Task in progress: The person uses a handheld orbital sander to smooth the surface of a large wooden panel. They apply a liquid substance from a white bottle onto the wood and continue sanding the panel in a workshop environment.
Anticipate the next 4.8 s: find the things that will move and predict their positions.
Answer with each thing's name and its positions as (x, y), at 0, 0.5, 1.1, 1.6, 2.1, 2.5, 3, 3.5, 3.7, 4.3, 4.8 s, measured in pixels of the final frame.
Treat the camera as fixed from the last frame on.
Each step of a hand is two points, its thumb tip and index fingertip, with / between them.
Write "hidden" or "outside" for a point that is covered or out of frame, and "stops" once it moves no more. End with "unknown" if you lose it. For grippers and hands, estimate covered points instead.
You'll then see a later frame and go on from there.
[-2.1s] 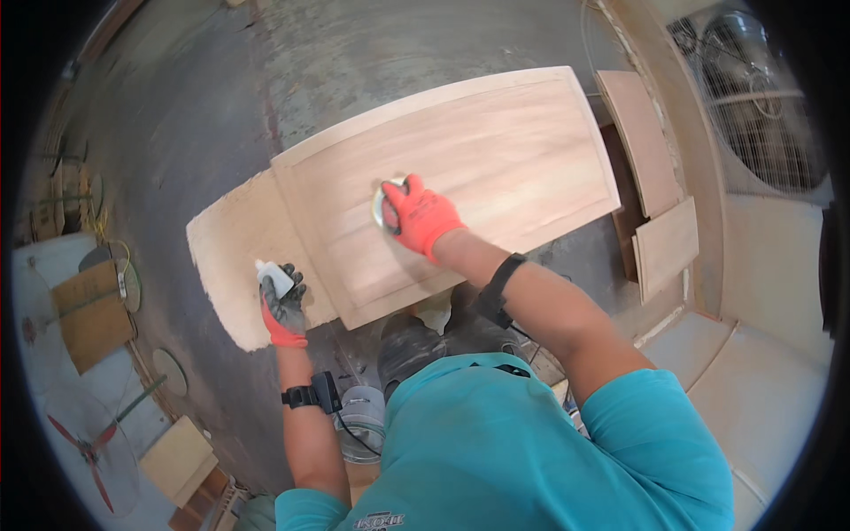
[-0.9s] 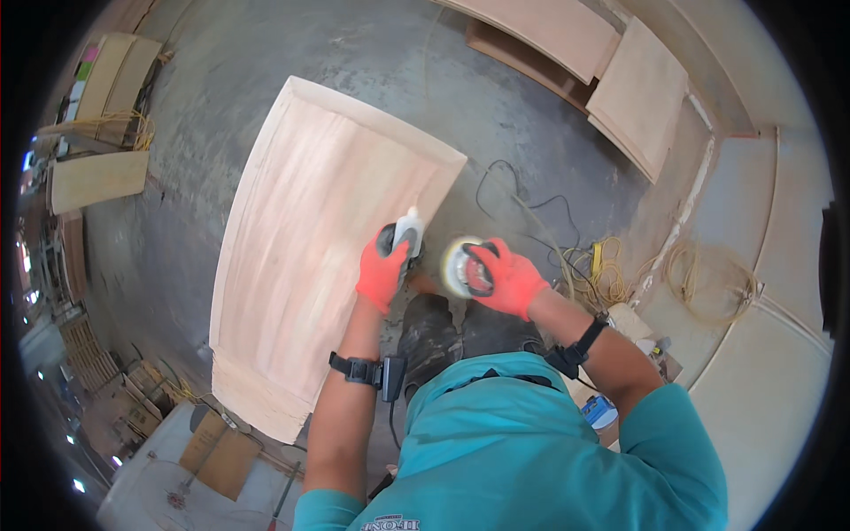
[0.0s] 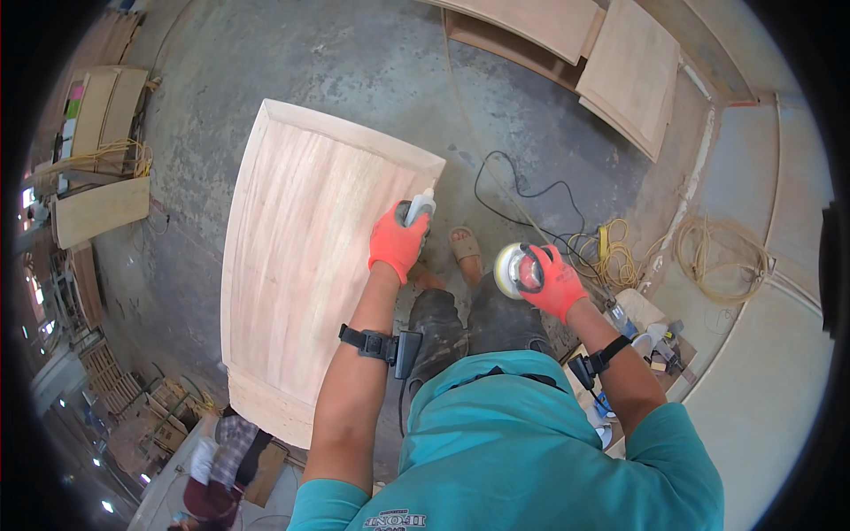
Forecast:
handheld orbital sander: (519, 271) (519, 275) (518, 277) (516, 279) (515, 281) (514, 280) (519, 280) (472, 200) (441, 169) (450, 173) (471, 181)
white squeeze bottle: (420, 208) (419, 206) (419, 206) (420, 207) (415, 199) (410, 199) (426, 193) (338, 241) (319, 261) (332, 256) (329, 257)
left hand: (426, 215)/(413, 208) (425, 212)/(413, 205) (425, 213)/(413, 207) (425, 214)/(415, 209) (420, 205)/(412, 204) (413, 205)/(405, 201) (431, 199)/(421, 197) (335, 239)/(343, 233) (313, 254)/(325, 251) (326, 251)/(337, 250) (323, 254)/(333, 250)
right hand: (524, 293)/(531, 246) (523, 298)/(529, 250) (522, 300)/(528, 253) (520, 302)/(525, 256) (519, 303)/(524, 257) (519, 302)/(524, 257) (522, 301)/(528, 257) (481, 224)/(484, 171) (455, 190)/(447, 140) (461, 192)/(458, 141) (470, 201)/(487, 158)

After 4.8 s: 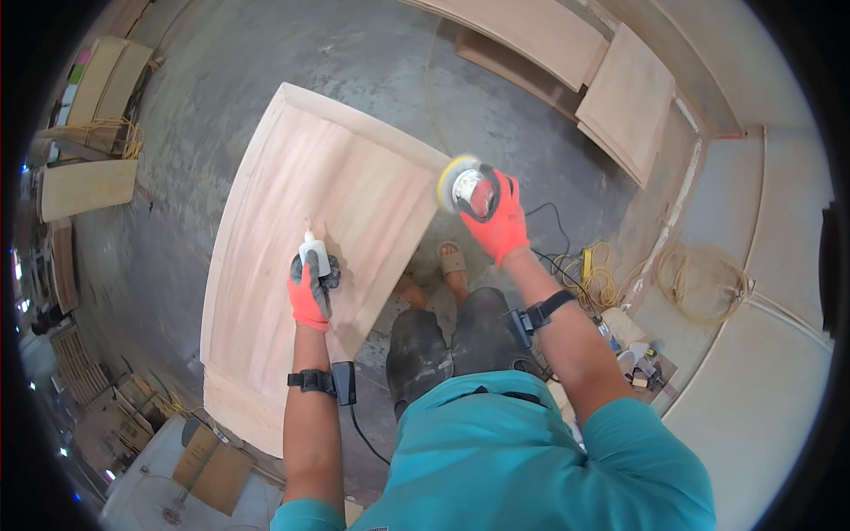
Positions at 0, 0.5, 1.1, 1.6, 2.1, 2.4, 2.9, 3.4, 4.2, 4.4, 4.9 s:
handheld orbital sander: (467, 189) (484, 202) (409, 173) (361, 153) (280, 179) (312, 102) (379, 174) (392, 193) (404, 225) (411, 228) (418, 231)
white squeeze bottle: (313, 255) (314, 253) (348, 239) (307, 290) (281, 310) (279, 314) (326, 234) (332, 216) (332, 215) (332, 214) (326, 208)
left hand: (309, 250)/(319, 249) (310, 249)/(321, 247) (343, 244)/(340, 234) (307, 296)/(305, 285) (277, 310)/(286, 303) (275, 314)/(284, 306) (331, 243)/(324, 236) (338, 221)/(333, 221) (339, 218)/(334, 223) (338, 217)/(333, 221) (332, 213)/(328, 215)
right hand: (465, 209)/(486, 168) (478, 211)/(507, 187) (416, 172)/(408, 136) (365, 164)/(358, 122) (283, 186)/(276, 152) (312, 111)/(309, 70) (396, 186)/(366, 157) (412, 210)/(381, 182) (431, 243)/(392, 197) (439, 247)/(400, 203) (447, 252)/(410, 207)

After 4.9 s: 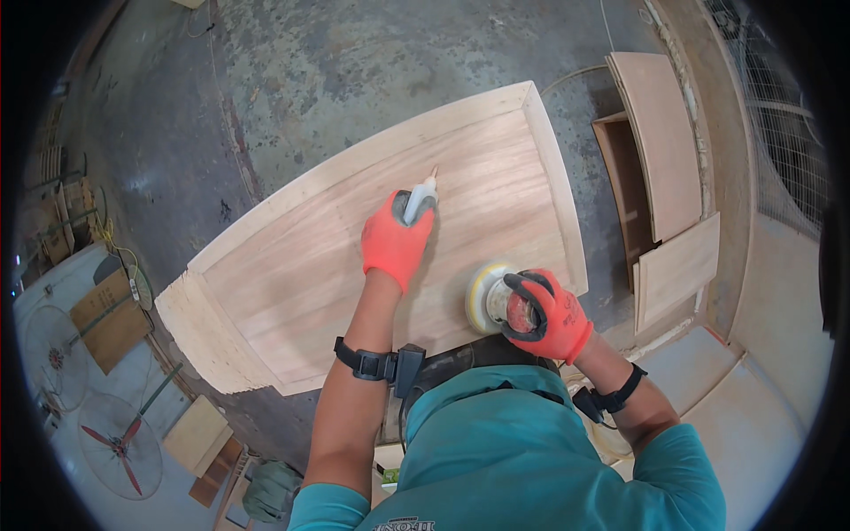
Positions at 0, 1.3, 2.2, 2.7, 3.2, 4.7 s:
handheld orbital sander: (502, 300) (490, 301) (478, 304) (453, 181) (471, 162) (469, 131)
white squeeze bottle: (421, 200) (380, 221) (337, 248) (319, 270) stops
left hand: (426, 213)/(415, 207) (391, 230)/(378, 227) (346, 252)/(341, 249) (318, 276)/(315, 261) (319, 278)/(319, 261) (312, 271)/(320, 262)
right hand: (510, 330)/(515, 280) (501, 326)/(496, 275) (492, 329)/(484, 279) (464, 207)/(464, 147) (479, 185)/(484, 123) (470, 154)/(488, 96)

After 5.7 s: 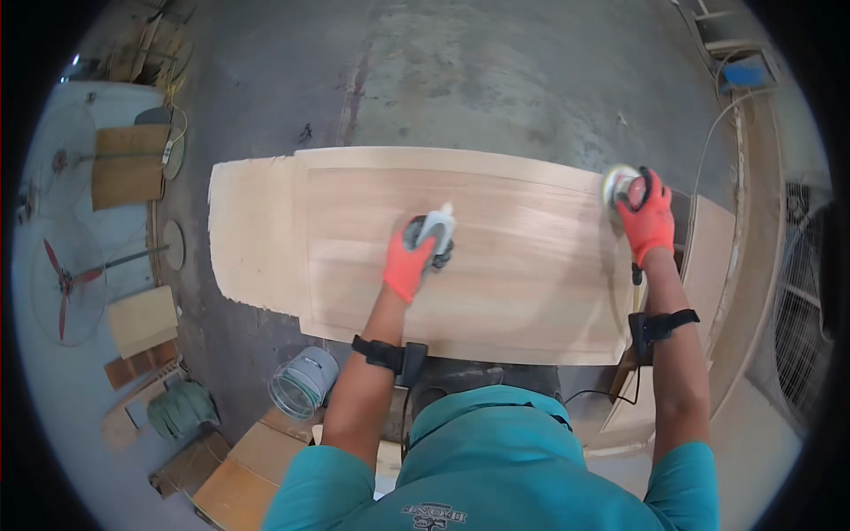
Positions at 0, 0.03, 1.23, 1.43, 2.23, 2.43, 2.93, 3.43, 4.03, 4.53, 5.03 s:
handheld orbital sander: (624, 191) (614, 187) (306, 273) (325, 230) (453, 262) (426, 274) (405, 276) (360, 270) (322, 232) (313, 230) (345, 255)
white squeeze bottle: (436, 230) (438, 230) (277, 250) (271, 253) (303, 247) (306, 247) (306, 245) (305, 245) (291, 243) (292, 246) (302, 192)
left hand: (427, 234)/(427, 217) (431, 236)/(431, 219) (273, 257)/(274, 249) (266, 257)/(269, 249) (304, 256)/(304, 244) (307, 256)/(306, 245) (307, 254)/(306, 245) (303, 254)/(303, 243) (288, 244)/(292, 236) (287, 247)/(292, 239) (302, 201)/(304, 199)
right hand: (621, 202)/(646, 168) (609, 198)/(633, 162) (317, 289)/(297, 259) (336, 239)/(323, 206) (459, 281)/(461, 236) (430, 297)/(427, 253) (408, 304)/(406, 260) (366, 294)/(361, 249) (328, 259)/(316, 214) (318, 256)/(307, 220) (348, 283)/(340, 247)

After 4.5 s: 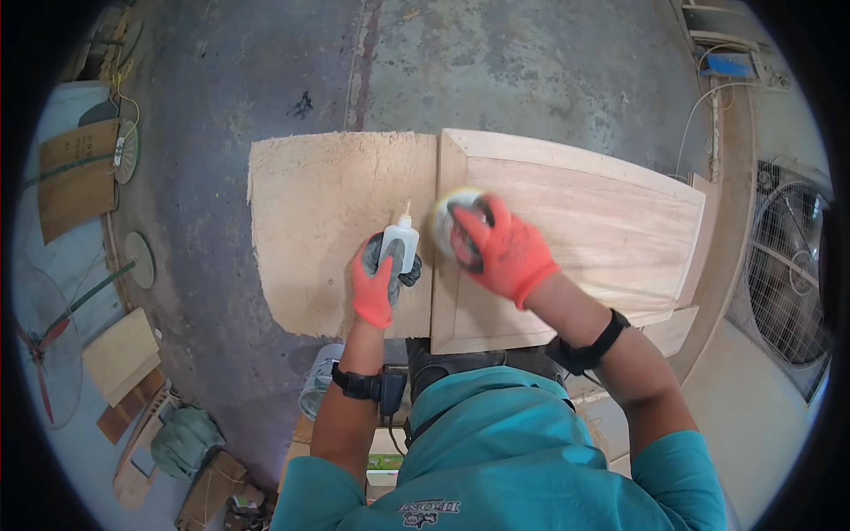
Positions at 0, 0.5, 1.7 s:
handheld orbital sander: (461, 228) (502, 256) (468, 173)
white squeeze bottle: (398, 246) (431, 178) (392, 197)
left hand: (393, 249)/(395, 237) (436, 190)/(430, 186) (388, 201)/(389, 187)
right hand: (468, 260)/(455, 216) (503, 286)/(499, 248) (477, 197)/(475, 143)

